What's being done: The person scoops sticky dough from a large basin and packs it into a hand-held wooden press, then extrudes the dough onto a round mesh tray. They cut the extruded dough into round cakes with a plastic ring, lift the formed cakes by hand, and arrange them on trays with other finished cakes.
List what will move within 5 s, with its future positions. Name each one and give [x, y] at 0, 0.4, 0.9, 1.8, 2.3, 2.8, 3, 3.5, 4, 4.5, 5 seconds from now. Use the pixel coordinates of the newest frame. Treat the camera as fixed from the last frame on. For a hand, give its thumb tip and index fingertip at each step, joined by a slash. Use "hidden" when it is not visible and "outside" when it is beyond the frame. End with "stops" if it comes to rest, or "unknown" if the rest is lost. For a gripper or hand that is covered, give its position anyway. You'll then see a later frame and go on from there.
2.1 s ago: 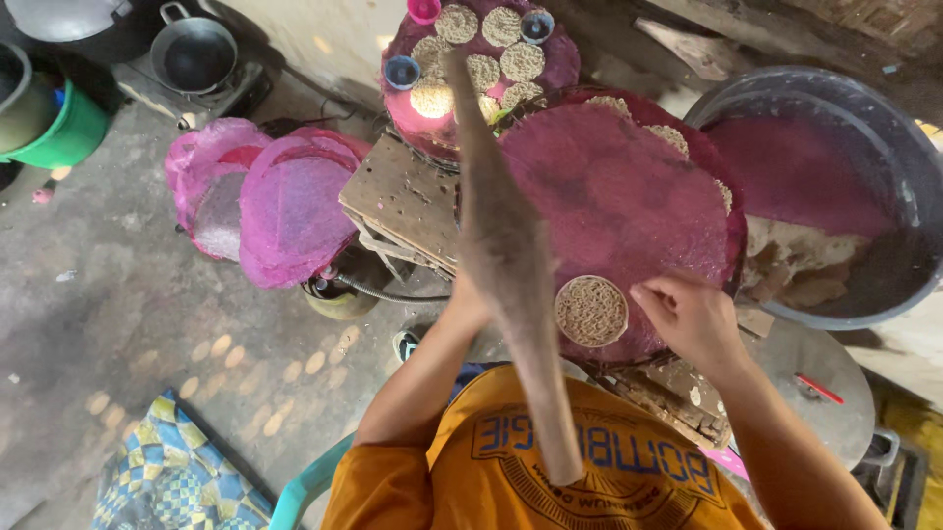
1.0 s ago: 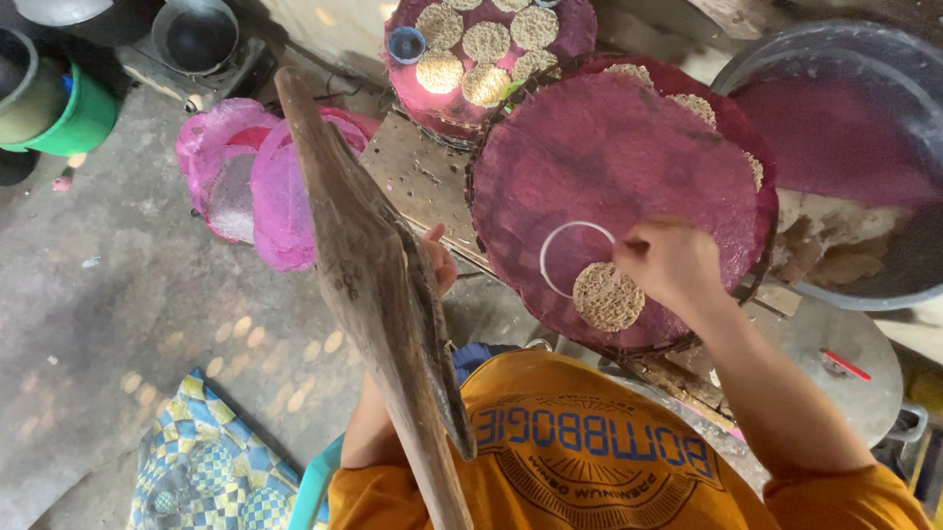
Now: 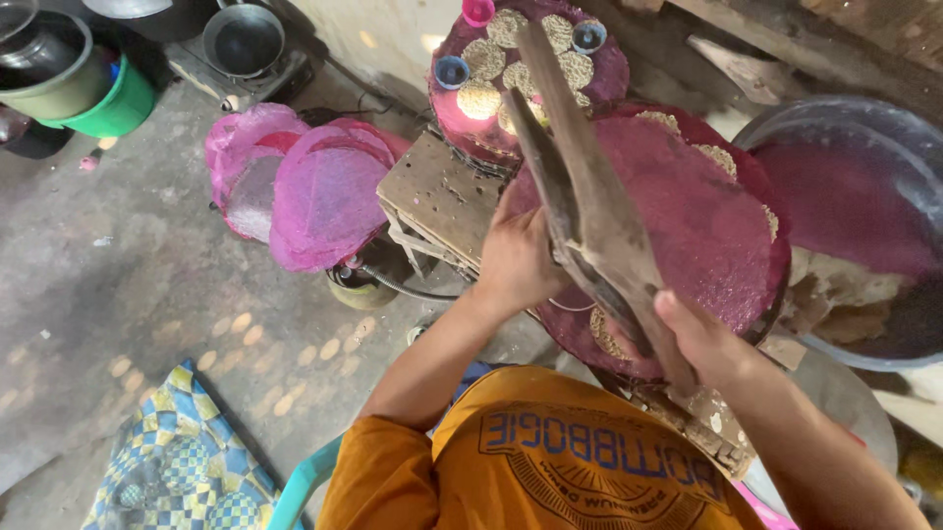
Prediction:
wooden press plunger with white piston: [607, 224] [638, 245] [603, 246] [616, 233] [693, 219] [818, 264] [911, 379] outside [865, 314] [824, 358] [828, 356]
wooden press body with metal barrel: [566, 243] [599, 259] [568, 261] [580, 239] [653, 227] [802, 273] [794, 331] [663, 235] [673, 248] [699, 325] [712, 325]
wooden-handled dough spatula: hidden hidden hidden hidden hidden hidden hidden hidden hidden [938, 305] [940, 336]
left hand: [561, 225]/[572, 194] [482, 108]/[551, 90] [464, 117]/[513, 110] [580, 198]/[585, 198] [594, 263]/[589, 239] [743, 330]/[748, 305] [726, 336]/[734, 320] [687, 288]/[767, 207] [731, 266]/[734, 230] [741, 362]/[750, 317] [759, 360]/[764, 310]
right hand: [667, 291]/[611, 321] [698, 278]/[682, 323] [658, 282]/[655, 287] [666, 294]/[657, 305] [728, 305]/[701, 304] [789, 274]/[866, 252] [810, 313]/[925, 279] outside [792, 306]/[812, 303] [921, 314]/[917, 315] [901, 344]/[893, 343]

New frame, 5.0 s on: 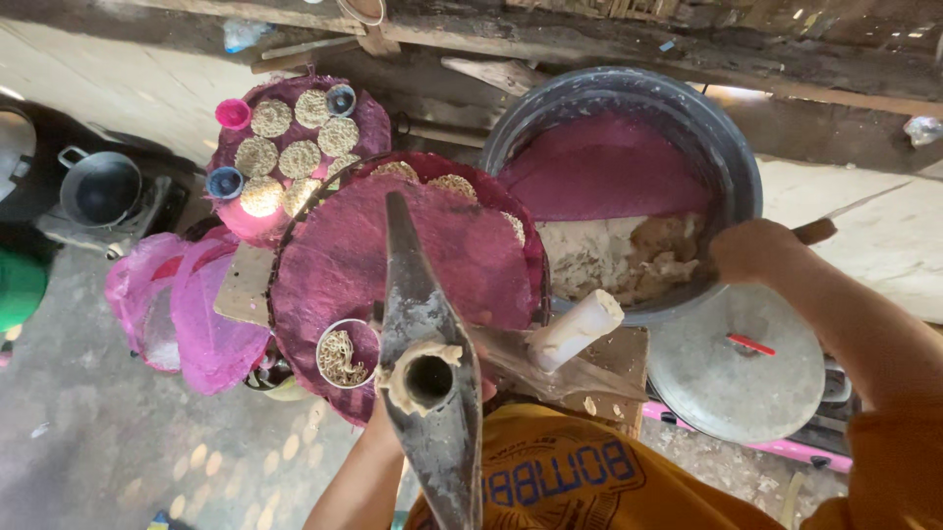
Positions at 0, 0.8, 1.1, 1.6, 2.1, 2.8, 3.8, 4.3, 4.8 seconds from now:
wooden press plunger with white piston: [542, 364] [603, 330] [523, 337] [523, 365] [519, 367] [558, 357] [590, 315] [583, 318] [582, 314]
wooden press body with metal barrel: [427, 377] [585, 239] [409, 284] [373, 340] [368, 352] [516, 281] [584, 224] [584, 229] [552, 211]
wooden-handled dough spatula: [751, 250] [789, 200] [736, 251] [696, 251] [665, 252] [747, 239] [768, 236] [779, 271] [738, 228]
left hand: [485, 391]/[474, 342] [578, 262]/[575, 235] [466, 310]/[459, 290] [432, 355]/[422, 322] [429, 351]/[421, 317] [535, 317]/[528, 274] [571, 243]/[570, 221] [575, 245]/[573, 223] [562, 224]/[562, 194]
right hand: [724, 270]/[722, 269] [838, 222]/[829, 209] [715, 252]/[698, 248] [601, 269]/[603, 264] [640, 267]/[640, 263] [777, 268]/[759, 245] [781, 256]/[834, 231] [713, 286]/[692, 265] [756, 245]/[789, 217]

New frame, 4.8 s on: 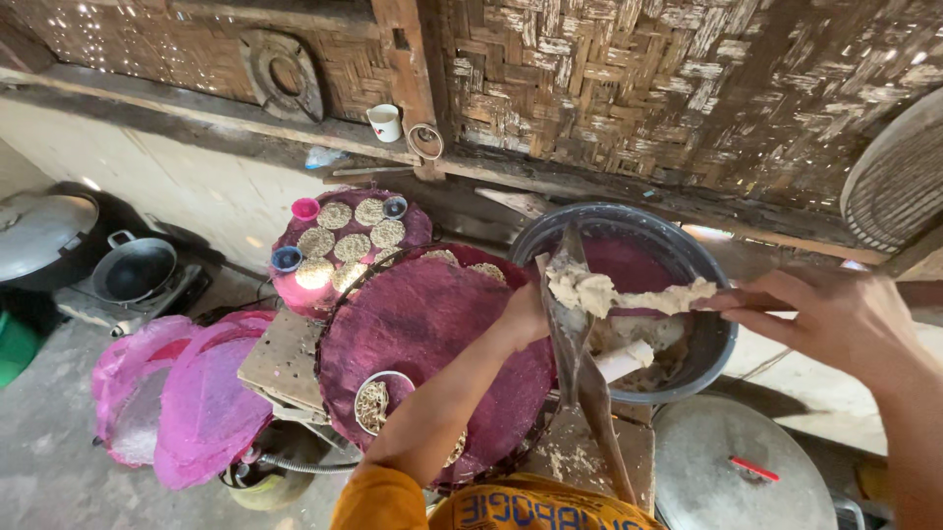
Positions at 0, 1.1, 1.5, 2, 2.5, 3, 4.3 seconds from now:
wooden press plunger with white piston: [595, 390] [622, 378] [611, 383] [602, 379] [598, 388] [567, 364] [403, 351]
wooden press body with metal barrel: [569, 297] [590, 297] [581, 297] [566, 283] [558, 280] [524, 279] [405, 381]
wooden-handled dough spatula: [722, 300] [663, 307] [702, 359] [676, 357] [665, 374] [687, 358] [656, 390]
left hand: [578, 307]/[577, 286] [590, 303]/[591, 288] [586, 311]/[575, 289] [579, 306]/[574, 285] [570, 298]/[564, 284] [539, 293]/[548, 279] [417, 398]/[408, 358]
right hand: [737, 313]/[758, 292] [674, 324]/[673, 311] [686, 356]/[693, 346] [654, 350]/[668, 339] [655, 365]/[670, 351] [685, 364]/[688, 350] [434, 435]/[417, 363]

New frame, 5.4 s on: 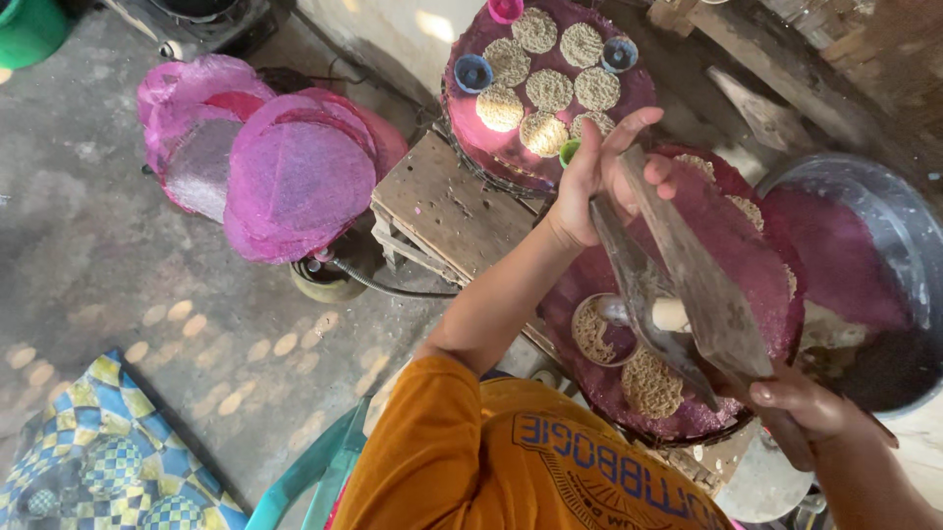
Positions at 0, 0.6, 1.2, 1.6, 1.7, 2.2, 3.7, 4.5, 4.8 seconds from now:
wooden press plunger with white piston: [719, 309] [729, 333] [704, 329] [746, 276] [690, 274] [470, 272] [503, 297] [544, 284] [545, 279]
wooden press body with metal barrel: [653, 312] [671, 335] [651, 333] [681, 282] [632, 274] [516, 321] [543, 351] [560, 350] [567, 331]
white plastic ring: [606, 330] [606, 330] [606, 330] [606, 330] [606, 330] [606, 330] [608, 311] [679, 280] [679, 280]
left hand: [580, 124]/[655, 115] [600, 151]/[650, 164] [578, 148]/[624, 170] [636, 282]/[674, 213] [633, 304]/[646, 234] [536, 289]/[537, 230] [555, 286]/[548, 215] [579, 280]/[566, 197] [581, 222]/[579, 142]
right hand: [760, 387]/[714, 342] [776, 420]/[739, 381] [738, 422]/[716, 408] [748, 403]/[719, 315] [732, 388]/[700, 304] [599, 359]/[624, 298] [632, 308]/[638, 309] [571, 360]/[584, 294] [575, 351]/[576, 317]

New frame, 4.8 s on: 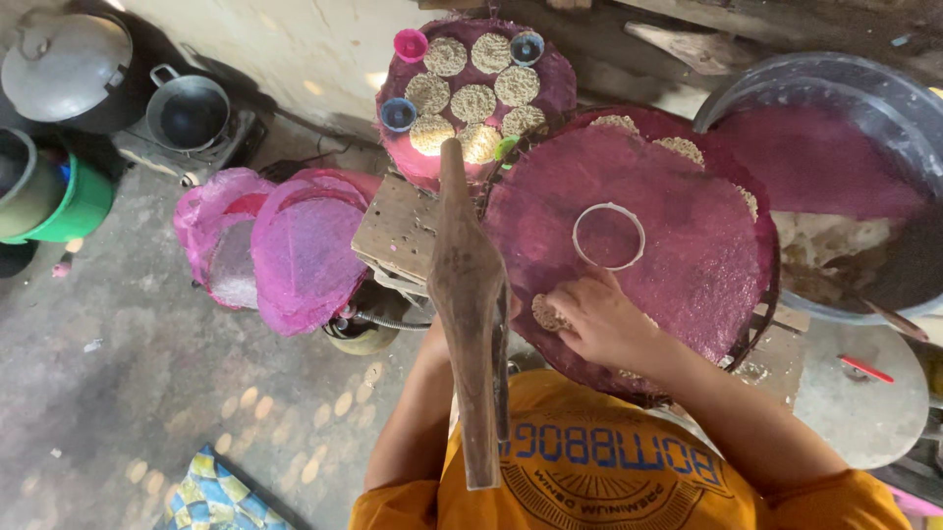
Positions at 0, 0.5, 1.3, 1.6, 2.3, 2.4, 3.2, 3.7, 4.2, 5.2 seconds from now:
wooden press plunger with white piston: [466, 275] [457, 280] [453, 297] [459, 295] [547, 261] [591, 245] [650, 277] [631, 258] [619, 294] [566, 248]
wooden press body with metal barrel: [501, 317] [494, 320] [495, 336] [500, 338] [507, 279] [549, 275] [609, 300] [595, 276] [588, 310] [532, 258]
white plastic ring: [609, 237] [609, 237] [590, 248] [562, 308] stops
round cake of dough strands: [554, 311] [886, 191] hidden hidden hidden hidden hidden hidden hidden hidden
left hand: [485, 215]/[446, 149] [488, 262]/[459, 203] [488, 280]/[472, 236] [493, 285]/[483, 246] [538, 294]/[521, 258] [563, 290]/[544, 244] [454, 175]/[512, 142] [451, 146]/[503, 123] [458, 180]/[504, 177] [575, 285]/[542, 212]
right hand: [560, 333]/[549, 301] [859, 213]/[882, 194] [618, 232]/[618, 222] [580, 279]/[575, 268] [633, 308]/[591, 282] [666, 301]/[607, 312] [722, 298]/[709, 326] [698, 279]/[690, 291] [685, 322]/[683, 342] [635, 296]/[614, 297]

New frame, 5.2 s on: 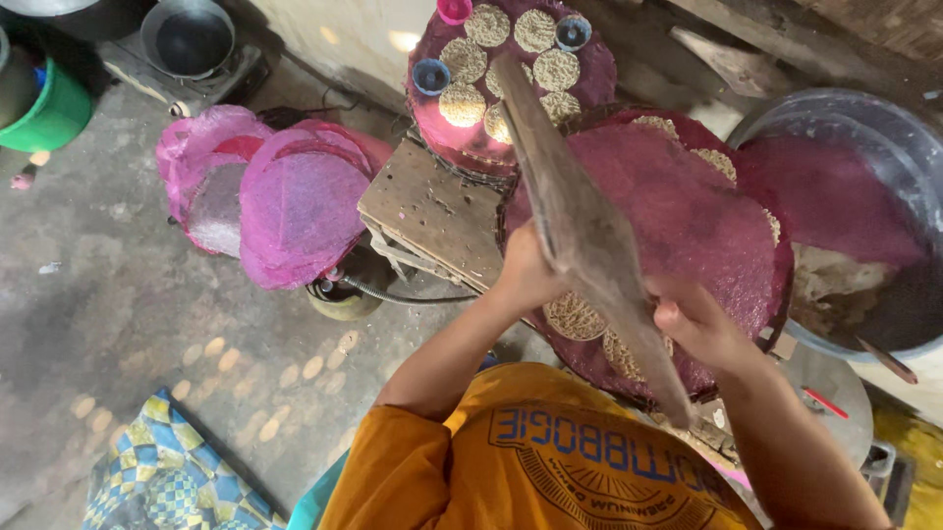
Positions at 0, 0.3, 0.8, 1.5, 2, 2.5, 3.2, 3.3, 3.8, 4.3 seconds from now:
wooden press plunger with white piston: [589, 243] [417, 279] [401, 284] [402, 285] [508, 251] outside outside outside [897, 363] [921, 367]
wooden press body with metal barrel: [553, 247] [471, 336] [459, 330] [461, 332] [646, 328] [885, 323] [878, 278] [845, 294] [796, 350] [820, 359]
white plastic ring: [576, 306] [576, 306] [579, 308] [551, 239] stops
wooden-handled dough spatula: [884, 359] [884, 359] [884, 359] [884, 359] [884, 359] hidden hidden hidden [859, 288] [796, 291]
left hand: [593, 281]/[571, 202] [474, 270]/[443, 208] [458, 270]/[433, 218] [454, 280]/[438, 235] [532, 284]/[503, 230] [809, 339]/[828, 316] [942, 317]/outside [907, 314]/[905, 261] [839, 372]/[829, 323] [861, 373]/[850, 321]
right hand: [653, 300]/[626, 299] [616, 281]/[622, 284] [611, 292]/[622, 295] [588, 225]/[597, 225] [612, 210]/[626, 175] outside [894, 343]/[901, 308] [810, 357]/[803, 328] [851, 293]/[841, 286] [779, 305]/[753, 288]

